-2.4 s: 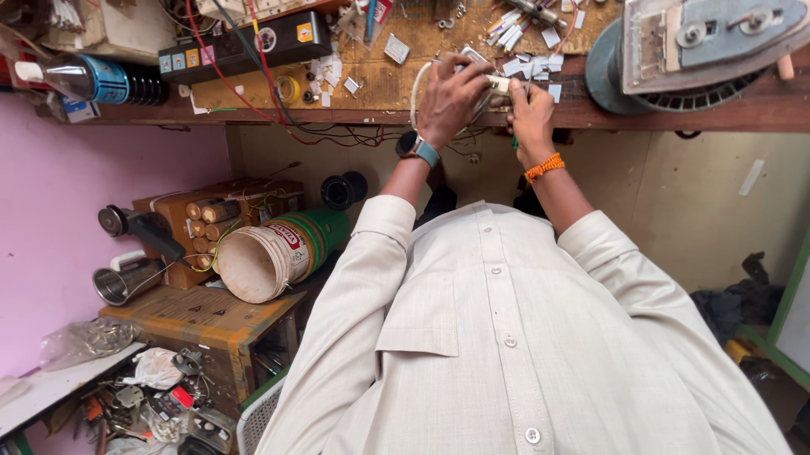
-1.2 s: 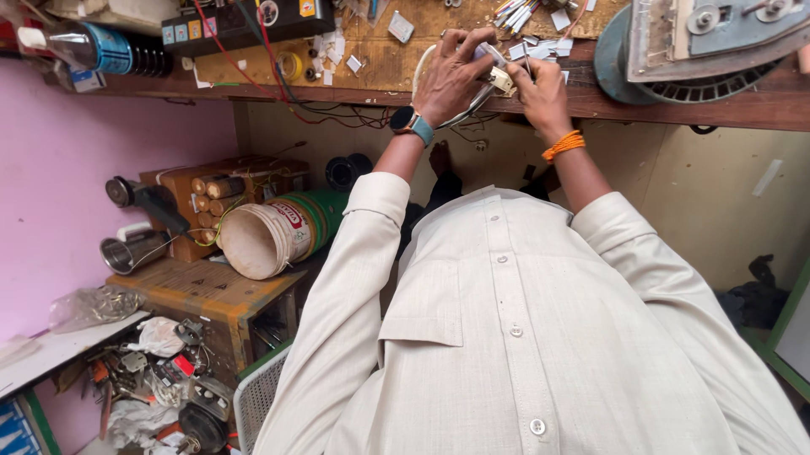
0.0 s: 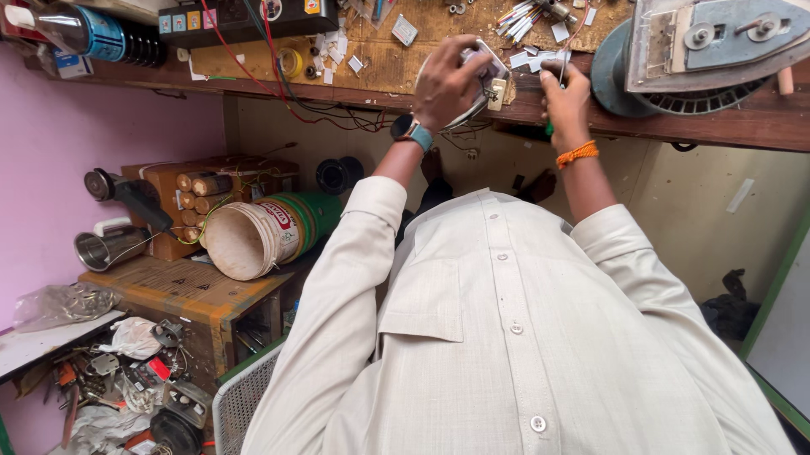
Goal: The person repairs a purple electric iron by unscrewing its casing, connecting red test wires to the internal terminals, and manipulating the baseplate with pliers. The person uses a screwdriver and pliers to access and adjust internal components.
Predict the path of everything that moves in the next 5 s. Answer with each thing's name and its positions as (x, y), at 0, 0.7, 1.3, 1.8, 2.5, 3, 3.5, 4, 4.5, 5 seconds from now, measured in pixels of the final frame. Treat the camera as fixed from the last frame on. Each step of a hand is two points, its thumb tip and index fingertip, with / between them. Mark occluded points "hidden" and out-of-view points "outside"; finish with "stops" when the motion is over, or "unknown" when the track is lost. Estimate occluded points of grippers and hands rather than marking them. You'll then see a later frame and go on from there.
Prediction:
purple electric iron: (481, 78) (457, 89) stops
green-handled screwdriver: (553, 114) (523, 26) stops
red test wires: (316, 118) (316, 118) (306, 134) (368, 178) (370, 196) (431, 226) (384, 255) (430, 199) (452, 211) (472, 223)
left hand: (486, 66)/(497, 48) (347, 172)/(355, 173) (357, 123)/(350, 113) (422, 164)/(436, 167) (381, 160)/(395, 163) (340, 160)/(354, 161) (289, 167)/(302, 166) (295, 88)/(275, 67) outside (356, 72)/(357, 74)
right hand: (537, 63)/(535, 55) (560, 154)/(556, 148) (571, 248)/(568, 242) (523, 230)/(520, 224) (497, 201)/(459, 203) (666, 248)/(663, 248) (664, 304)/(657, 303) (627, 319)/(618, 317) unknown

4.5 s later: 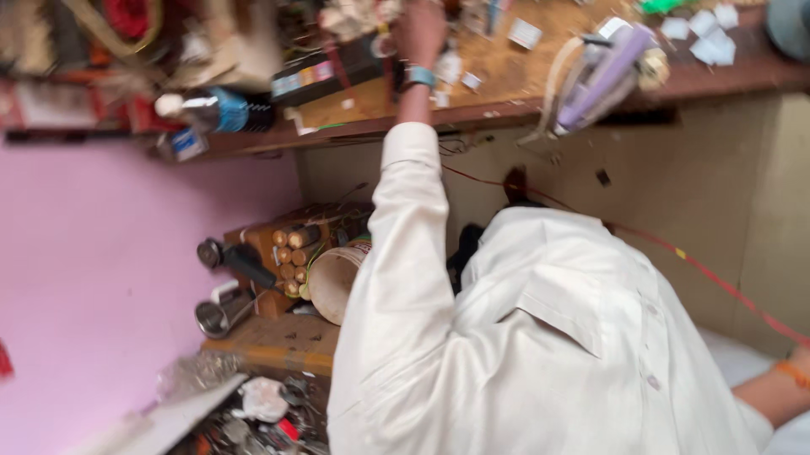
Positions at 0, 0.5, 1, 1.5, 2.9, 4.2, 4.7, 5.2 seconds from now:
red test wires: (560, 214) (584, 228) (607, 215) (539, 263) hidden (645, 129) (632, 142) (648, 132)
white power cord with plug: (553, 158) (553, 158) (553, 158) (558, 163) (497, 11) (496, 70) stops
left hand: outside (472, 87)/(472, 89) (560, 189)/(543, 188) (570, 175)/(576, 170) outside (635, 122)/(647, 116) (561, 104)/(575, 113) (594, 83)/(607, 81)

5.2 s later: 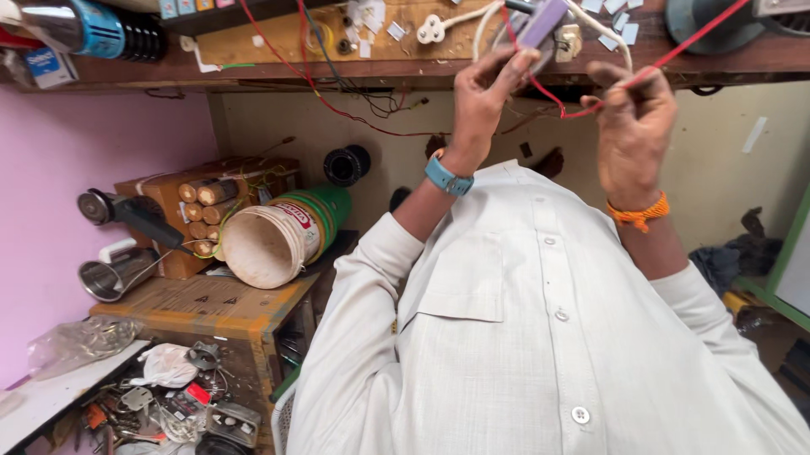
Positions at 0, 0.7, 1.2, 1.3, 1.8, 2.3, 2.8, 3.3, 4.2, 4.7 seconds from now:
red test wires: (562, 111) (589, 108) (605, 89) (585, 92) (599, 104) (606, 92) (603, 98) (588, 109) (525, 144) (504, 155)
left hand: (520, 57)/(532, 56) (581, 45)/(584, 27) (603, 54)/(612, 31) (602, 49)/(609, 37) (547, 38)/(553, 29) (610, 51)/(623, 38) (557, 41)/(574, 35) (374, 64)/(371, 53) (416, 71)/(415, 66) (413, 79)/(414, 74)
right hand: (616, 87)/(620, 84) (636, 53)/(643, 50) (610, 52)/(626, 56) (600, 61)/(619, 61) (723, 61)/(727, 53) (617, 55)/(634, 57) (712, 64)/(710, 54) (779, 122)/(771, 124) (653, 112)/(658, 103) (591, 121)/(593, 115)

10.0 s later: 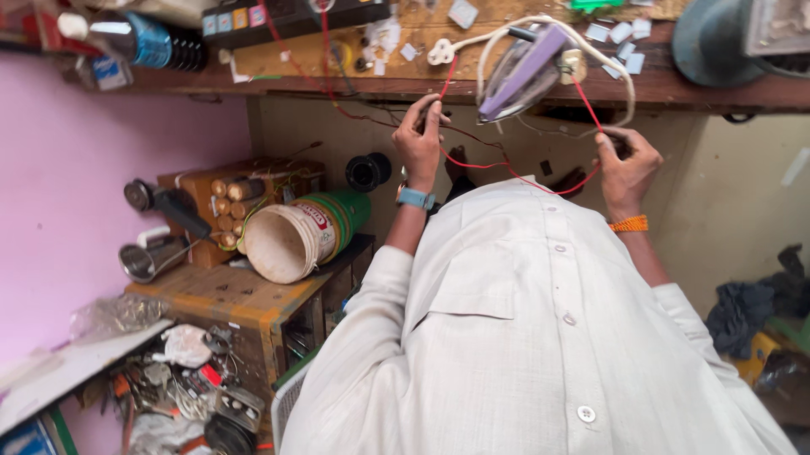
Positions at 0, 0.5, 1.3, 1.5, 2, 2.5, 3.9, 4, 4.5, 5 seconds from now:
red test wires: (506, 163) (557, 155) (456, 124) (457, 132) (457, 134) (460, 133) (528, 171) (530, 167) (521, 172) (524, 161)
left hand: (439, 104)/(440, 93) (525, 131)/(531, 129) (427, 111)/(432, 101) (434, 119)/(438, 111) (433, 120)/(437, 113) (447, 117)/(452, 110) (518, 85)/(526, 99) (517, 87)/(525, 100) (518, 85)/(525, 99) (523, 82)/(531, 97)
right hand: (601, 134)/(603, 130) (609, 128)/(609, 130) (546, 78)/(555, 64) (543, 90)/(552, 62) (523, 78)/(540, 56) (548, 64)/(572, 33) (586, 119)/(587, 114) (582, 121)/(582, 115) (564, 115)/(565, 110) (565, 113)/(566, 108)

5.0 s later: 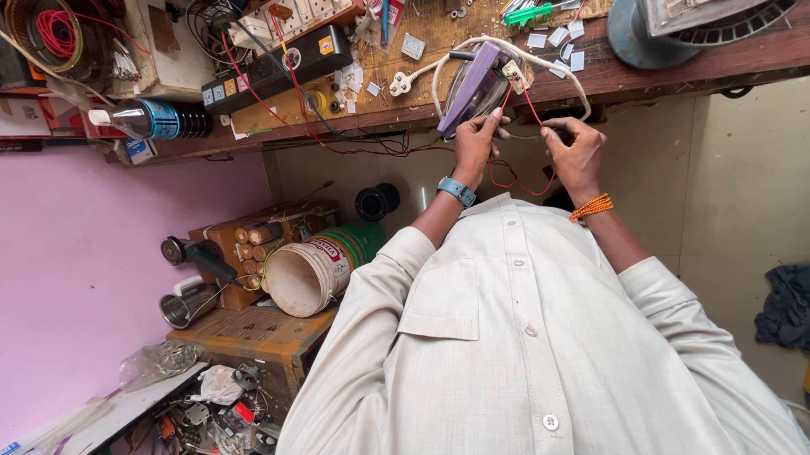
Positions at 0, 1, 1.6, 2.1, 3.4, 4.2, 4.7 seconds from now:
red test wires: (513, 179) (489, 169) stops
left hand: (499, 105)/(511, 118) (392, 114)/(394, 109) (409, 106)/(411, 99) (406, 110)/(407, 104) (408, 109)/(410, 103) (408, 113)/(409, 106) (416, 112)/(417, 105)
right hand: (544, 129)/(545, 124) (585, 117)/(585, 112) (574, 127)/(572, 125) (556, 127)/(557, 124) (564, 129)/(565, 125) stops

